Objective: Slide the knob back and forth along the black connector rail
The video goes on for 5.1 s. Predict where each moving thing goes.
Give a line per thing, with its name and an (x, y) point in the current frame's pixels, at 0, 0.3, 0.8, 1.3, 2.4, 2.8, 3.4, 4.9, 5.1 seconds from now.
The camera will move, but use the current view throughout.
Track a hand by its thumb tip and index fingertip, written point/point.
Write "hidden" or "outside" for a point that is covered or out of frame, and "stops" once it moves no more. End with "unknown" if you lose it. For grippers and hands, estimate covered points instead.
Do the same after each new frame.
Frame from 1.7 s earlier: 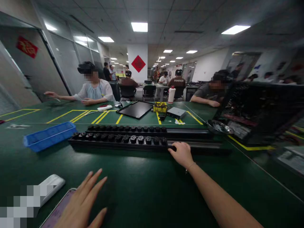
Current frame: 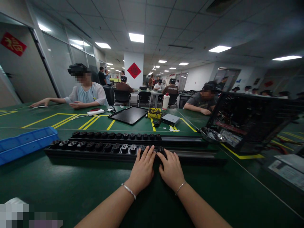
right hand: (163, 164)/(158, 154) (162, 163)/(157, 153) (160, 151)/(160, 146) (161, 152)/(161, 146) (161, 152)/(162, 146) stops

